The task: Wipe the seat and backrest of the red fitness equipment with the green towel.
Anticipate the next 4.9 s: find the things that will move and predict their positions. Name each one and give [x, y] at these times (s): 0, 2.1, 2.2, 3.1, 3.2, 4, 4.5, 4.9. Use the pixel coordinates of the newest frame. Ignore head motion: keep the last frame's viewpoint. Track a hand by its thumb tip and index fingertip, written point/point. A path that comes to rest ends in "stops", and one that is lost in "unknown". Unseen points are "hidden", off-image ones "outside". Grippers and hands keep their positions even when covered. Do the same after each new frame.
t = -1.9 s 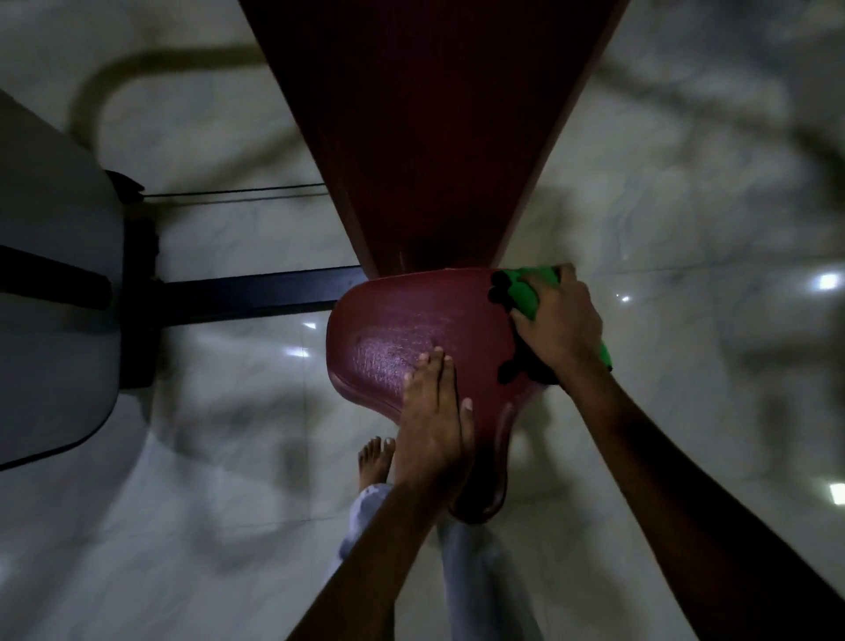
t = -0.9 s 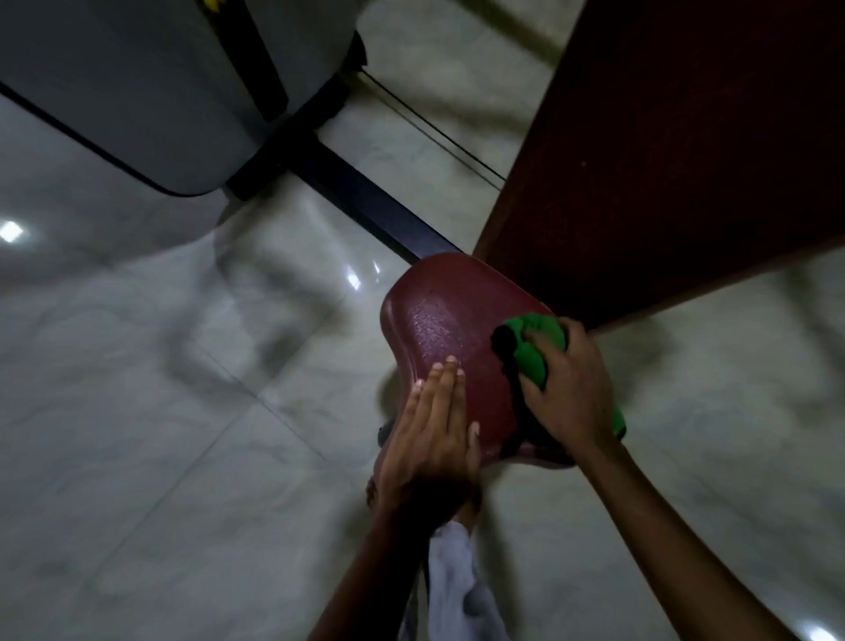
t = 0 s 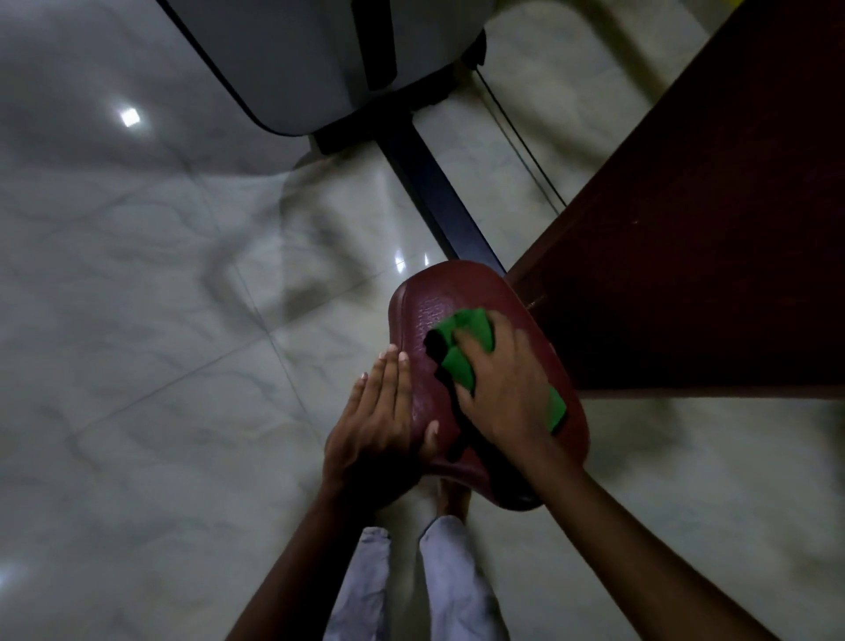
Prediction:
green towel: [475, 350] [380, 276] [398, 252] [542, 318] [560, 343] [599, 449] [589, 498] [571, 520]
right hand: [456, 380]/[461, 334] [379, 286]/[389, 268] [388, 278]/[402, 272] [526, 289]/[542, 290] [543, 312]/[564, 310] [592, 405]/[593, 404] [589, 468]/[587, 478] [568, 494]/[564, 511]

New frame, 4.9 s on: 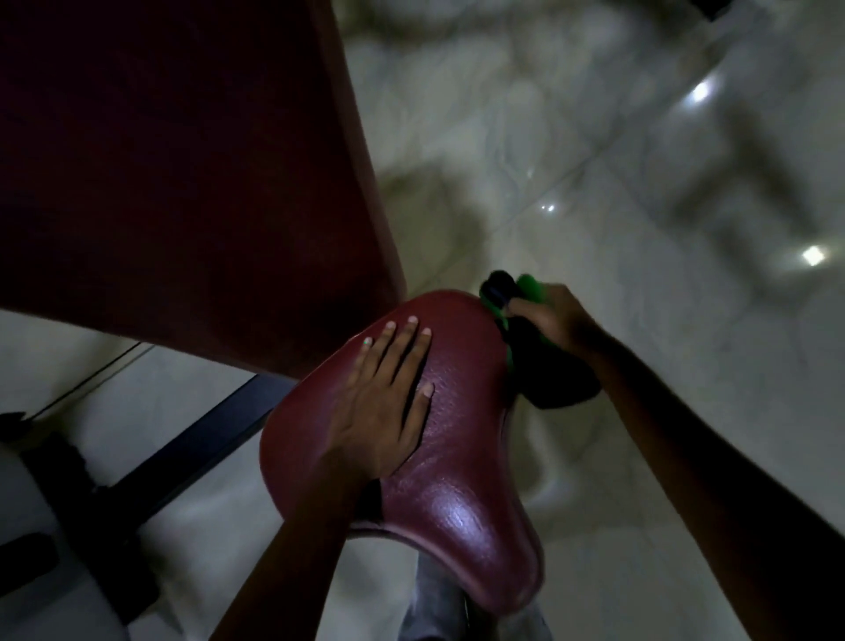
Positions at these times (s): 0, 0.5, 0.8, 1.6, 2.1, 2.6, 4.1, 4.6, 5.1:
green towel: [522, 311] [543, 412] [540, 413] [539, 471] [562, 544] [563, 622] [315, 605] [453, 589] hidden
left hand: [426, 380]/[422, 330] [430, 382]/[424, 330] [437, 391]/[450, 345] [434, 396]/[452, 350] [434, 397]/[452, 350] [434, 397]/[449, 349] [412, 410]/[435, 361] [373, 410]/[382, 375] unknown
right hand: [497, 313]/[514, 319] [527, 369]/[536, 381] [528, 380]/[534, 392] [514, 447]/[522, 450] [523, 516]/[531, 501] [553, 567]/[566, 555] [329, 577]/[359, 546] [418, 513]/[452, 470] unknown

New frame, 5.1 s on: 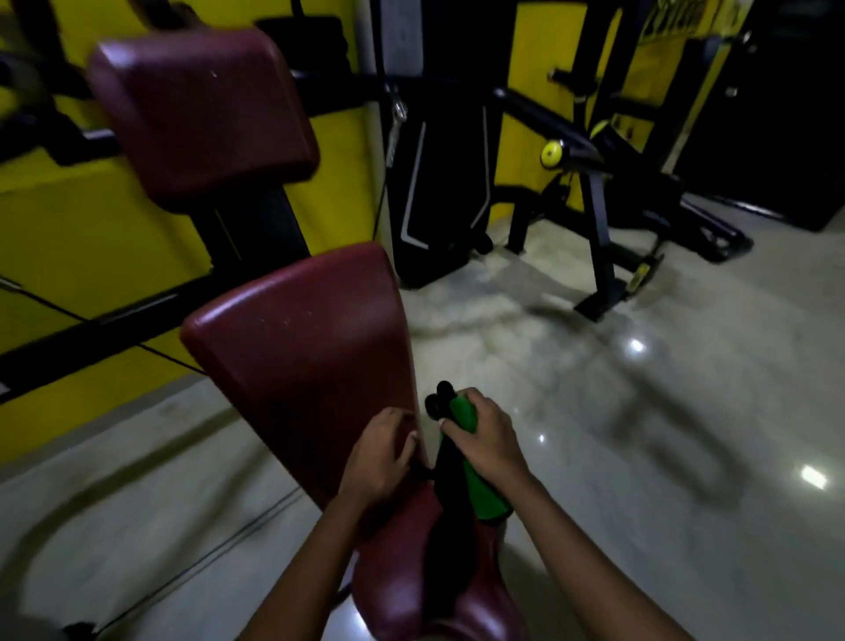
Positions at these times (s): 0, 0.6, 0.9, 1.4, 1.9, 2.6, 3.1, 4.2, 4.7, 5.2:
green towel: [467, 447] [403, 319] [375, 277] [383, 222] [323, 244] [287, 265] [231, 288] [372, 254] [374, 290] [371, 322]
left hand: [412, 429]/[413, 416] [327, 329]/[327, 321] [297, 292]/[294, 287] [304, 281]/[287, 281] [250, 327]/[227, 306] [241, 378]/[215, 326] [241, 382]/[216, 334] [297, 269]/[310, 244] [285, 279]/[293, 252] [266, 268]/[270, 264]
right hand: [439, 420]/[450, 407] [363, 301]/[375, 289] [336, 264]/[342, 249] [348, 212]/[351, 199] [301, 253]/[296, 229] [290, 281]/[253, 256] [239, 301]/[198, 279] [381, 284]/[346, 237] [379, 308]/[339, 276] [363, 334]/[332, 323]

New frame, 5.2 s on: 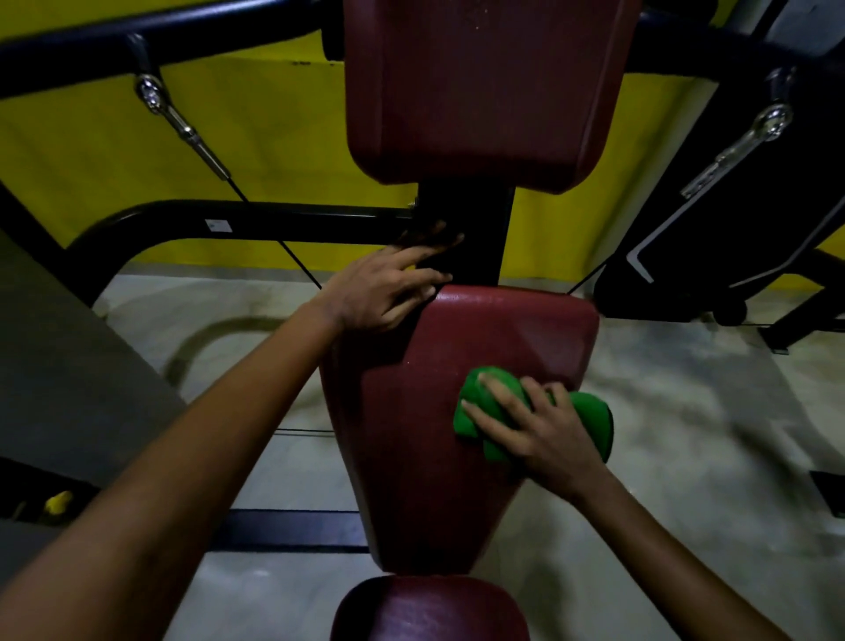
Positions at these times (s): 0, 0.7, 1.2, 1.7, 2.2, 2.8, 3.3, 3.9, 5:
green towel: [518, 416] [490, 338] [473, 328] [449, 355] [415, 356] [396, 395] [402, 433] [422, 473] [428, 491]
left hand: [434, 285]/[446, 274] [417, 294]/[446, 268] [427, 259]/[448, 232] [423, 273]/[449, 237] [423, 275]/[450, 237] [423, 272]/[451, 241] [402, 317]/[433, 279] [401, 332]/[425, 292] [401, 370]/[409, 322]
right hand: [498, 419]/[470, 389] [480, 381]/[460, 303] [467, 369]/[441, 287] [443, 391]/[410, 328] [408, 384]/[377, 321] [356, 403]/[339, 390] [374, 450]/[359, 439] [389, 479]/[378, 469] [399, 489]/[385, 478]

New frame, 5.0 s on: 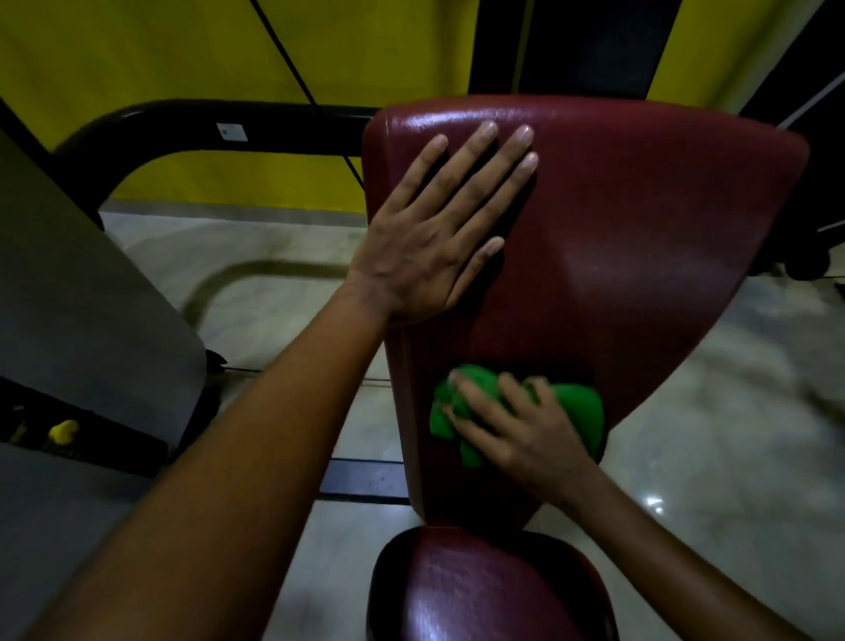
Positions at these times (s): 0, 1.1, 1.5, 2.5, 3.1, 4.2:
green towel: [512, 415] [619, 348] [611, 421] [605, 446] [595, 450] [563, 445]
left hand: [498, 227]/[516, 147] [489, 264]/[517, 200] [492, 269]/[521, 202] [484, 344]/[500, 298] [444, 483]/[449, 421] [445, 480]/[446, 427]
right hand: [473, 412]/[452, 399] [588, 339]/[580, 303] [572, 424]/[549, 416] [568, 436]/[546, 426] [558, 433]/[543, 421] [533, 430]/[523, 421]

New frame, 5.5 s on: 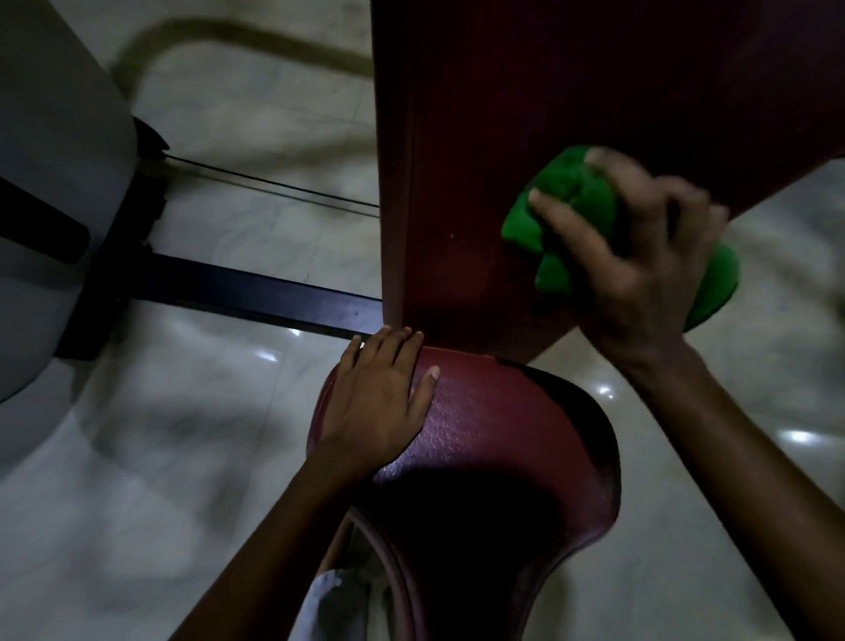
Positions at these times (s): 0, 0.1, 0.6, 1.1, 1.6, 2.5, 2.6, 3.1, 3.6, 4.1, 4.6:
green towel: [605, 238] [580, 246] [548, 215] [509, 237] [487, 277] [524, 287] [539, 312] [589, 325] outside hidden hidden
left hand: [431, 367]/[414, 338] [430, 368]/[413, 338] [420, 384]/[410, 340] [413, 390]/[404, 345] [407, 393]/[386, 347] [407, 390]/[390, 346] [408, 391]/[391, 347] [410, 393]/[390, 347] [675, 94]/outside unknown
right hand: [559, 227]/[547, 195] [531, 229]/[520, 200] [476, 228]/[465, 202] [443, 239]/[433, 225] [431, 297]/[418, 283] [473, 317]/[461, 301] [486, 341]/[477, 327] [533, 350]/[518, 335] outside unknown

